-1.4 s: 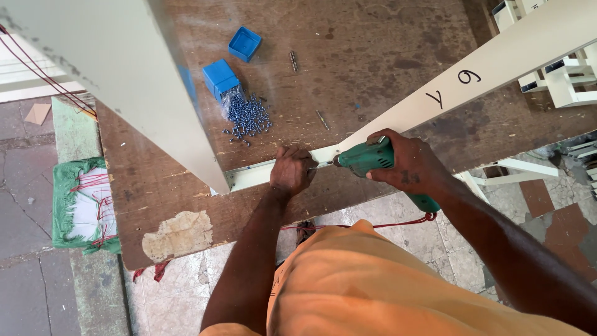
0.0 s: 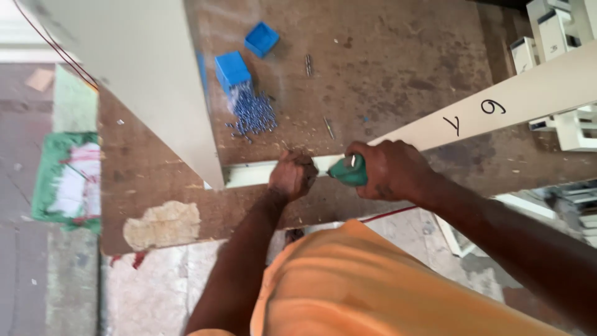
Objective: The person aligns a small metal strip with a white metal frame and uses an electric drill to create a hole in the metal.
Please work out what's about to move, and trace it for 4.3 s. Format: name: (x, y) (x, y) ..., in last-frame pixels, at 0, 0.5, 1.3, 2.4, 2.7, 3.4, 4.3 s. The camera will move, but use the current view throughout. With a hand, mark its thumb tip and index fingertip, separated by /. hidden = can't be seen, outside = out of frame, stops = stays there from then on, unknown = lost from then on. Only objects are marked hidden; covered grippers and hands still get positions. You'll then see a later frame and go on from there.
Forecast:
green electric drill: (352, 171) (347, 161) (354, 139) (366, 141) (364, 141) (364, 137) (342, 172)
left hand: (311, 173)/(312, 173) (289, 181)/(288, 172) (262, 153)/(266, 142) (255, 137)/(266, 139) (256, 135)/(268, 137) (282, 174)/(278, 161) (286, 183)/(284, 174)
right hand: (363, 189)/(356, 152) (357, 183)/(355, 153) (358, 168)/(358, 119) (373, 172)/(365, 122) (372, 171)/(367, 119) (368, 170)/(365, 118) (348, 197)/(343, 155)

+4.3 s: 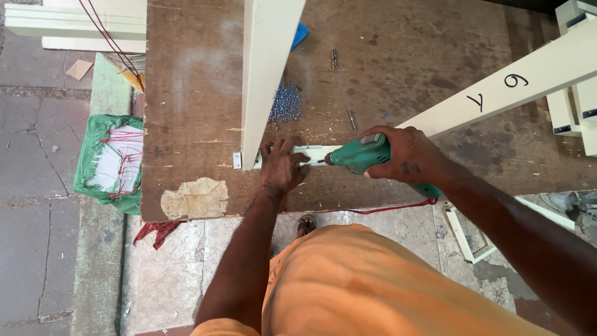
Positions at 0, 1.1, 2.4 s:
green electric drill: (364, 155) (342, 155) (339, 149)
right hand: (369, 178)/(365, 140) (361, 173)/(338, 140) (357, 168)/(333, 138)

